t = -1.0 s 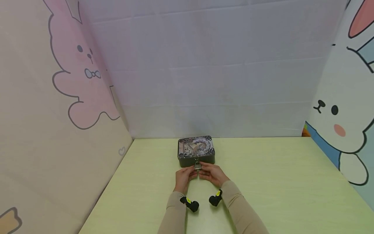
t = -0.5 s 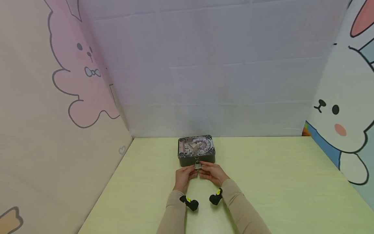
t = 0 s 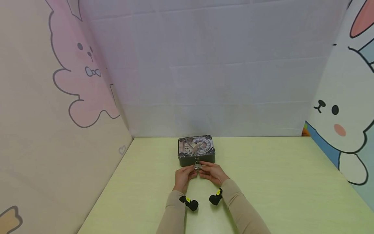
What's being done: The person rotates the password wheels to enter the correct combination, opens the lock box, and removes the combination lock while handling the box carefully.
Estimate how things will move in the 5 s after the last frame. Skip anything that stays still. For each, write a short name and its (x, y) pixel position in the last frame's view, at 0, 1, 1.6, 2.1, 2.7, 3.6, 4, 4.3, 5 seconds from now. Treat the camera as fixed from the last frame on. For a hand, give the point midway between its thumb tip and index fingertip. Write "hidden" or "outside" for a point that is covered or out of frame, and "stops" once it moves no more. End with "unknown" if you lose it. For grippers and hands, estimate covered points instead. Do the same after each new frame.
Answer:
silver combination padlock: (198, 166) (197, 166) (197, 166) (196, 167) (197, 167) (197, 166) (198, 165) (200, 166) (205, 167)
left hand: (194, 166) (193, 166) (193, 166) (192, 166) (192, 165) (193, 165) (194, 165) (195, 166) (201, 167)
right hand: (201, 165) (200, 165) (200, 165) (200, 165) (201, 165) (201, 164) (202, 165) (203, 165) (208, 166)

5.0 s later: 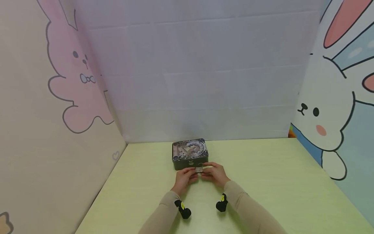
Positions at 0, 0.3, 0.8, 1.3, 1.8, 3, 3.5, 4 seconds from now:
silver combination padlock: (199, 169) (202, 169) (208, 173) (215, 179) (222, 187) (233, 215) (234, 219) (233, 220)
left hand: (195, 169) (198, 170) (203, 173) (211, 179) (218, 187) (230, 215) (230, 218) (229, 219)
right hand: (202, 167) (205, 167) (211, 170) (218, 176) (225, 184) (236, 212) (236, 217) (236, 218)

